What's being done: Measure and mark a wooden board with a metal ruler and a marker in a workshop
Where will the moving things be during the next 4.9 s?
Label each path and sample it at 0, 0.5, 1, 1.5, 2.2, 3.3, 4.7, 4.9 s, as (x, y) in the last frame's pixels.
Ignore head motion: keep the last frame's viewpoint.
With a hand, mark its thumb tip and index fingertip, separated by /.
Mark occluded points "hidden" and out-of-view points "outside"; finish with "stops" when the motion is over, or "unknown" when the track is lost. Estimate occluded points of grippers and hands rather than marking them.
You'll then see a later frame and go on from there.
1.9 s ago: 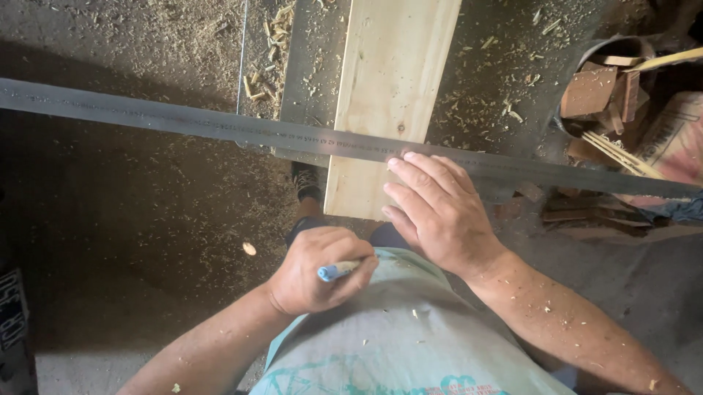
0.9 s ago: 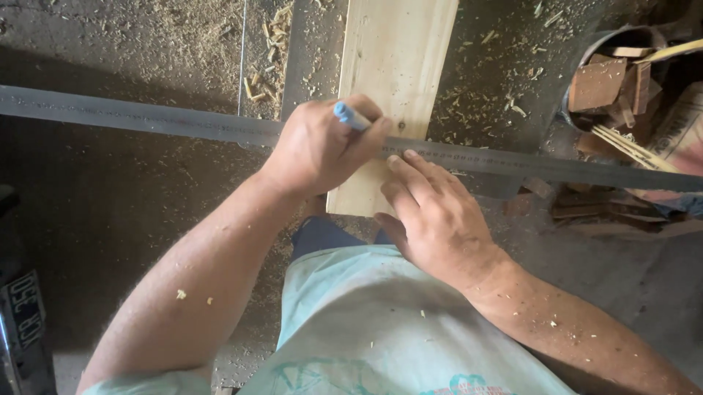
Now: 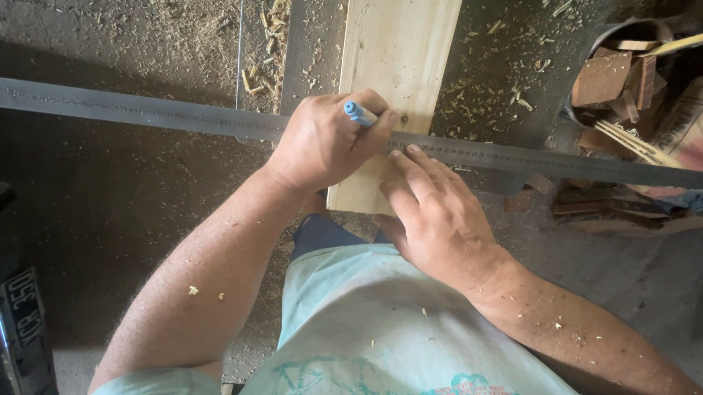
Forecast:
long metal ruler: (357, 140) (357, 139) (357, 139) (355, 138) (356, 136) (330, 148) outside outside
blue and white marker pen: (364, 116) (363, 117) (363, 117) (362, 116) (362, 114) (235, 145) outside outside
left hand: (390, 114)/(379, 122) (391, 114)/(379, 123) (389, 114)/(376, 124) (388, 113)/(370, 125) (389, 111)/(370, 125) (256, 159)/(255, 129) outside outside
right hand: (376, 214)/(383, 188) (376, 214)/(383, 187) (377, 213)/(383, 180) (375, 212)/(382, 169) (380, 210)/(382, 170) (443, 179)/(443, 141) outside outside

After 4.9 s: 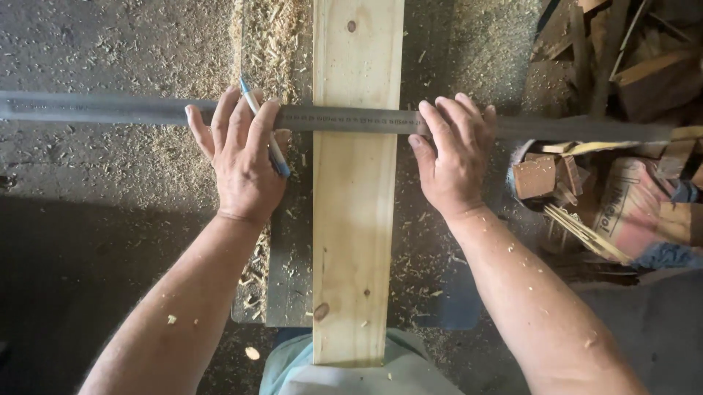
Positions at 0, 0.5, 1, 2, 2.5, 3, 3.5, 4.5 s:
long metal ruler: (346, 120) (361, 113) (362, 109) (359, 109) (360, 109) (358, 108) stops
right hand: (410, 137)/(423, 104) (415, 129)/(424, 100) stops

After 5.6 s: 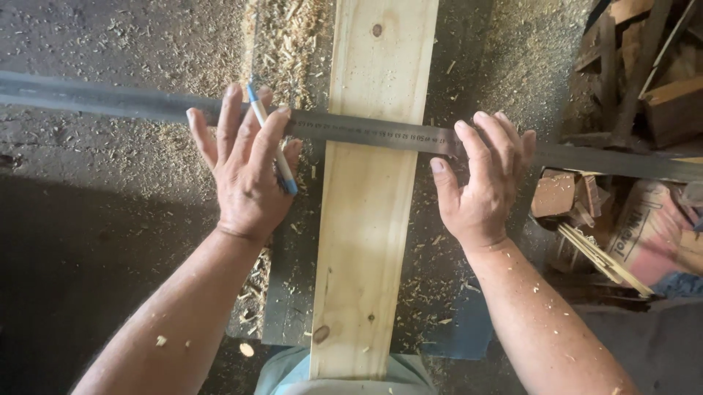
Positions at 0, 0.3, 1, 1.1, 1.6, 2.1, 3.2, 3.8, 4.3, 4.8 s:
long metal ruler: (362, 131) (335, 132) (323, 131) (326, 133) (346, 139) (358, 140) (341, 133) stops
blue and white marker pen: (270, 137) (267, 141) (263, 142) (264, 142) (305, 167) (363, 82) (362, 98) (363, 110) (355, 88) (357, 87)
left hand: (296, 137)/(288, 111) (289, 142)/(283, 120) (293, 144)/(279, 114) (293, 145)/(281, 115) (327, 156)/(331, 123) (386, 100)/(365, 129) (379, 112)/(355, 136) (378, 119)/(356, 138) (380, 99)/(354, 117) (380, 98)/(356, 119)
right hand: (439, 163)/(460, 127) (403, 185)/(422, 152) (372, 187)/(385, 149) (375, 186)/(386, 149) (394, 184)/(393, 168) (408, 176)/(390, 158) (397, 176)/(378, 154) (399, 173)/(381, 151) stops

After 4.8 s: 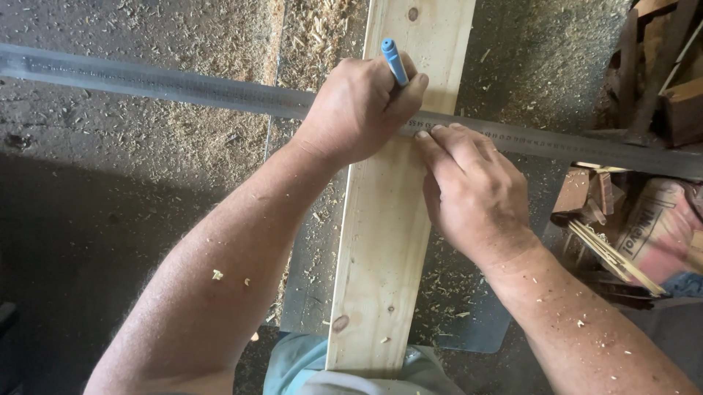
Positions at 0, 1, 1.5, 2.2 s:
blue and white marker pen: (397, 67) (399, 69) (399, 69) (380, 103)
left hand: (421, 79)/(394, 102) (421, 79)/(392, 99) (421, 77)/(393, 101) (413, 102)/(402, 114)

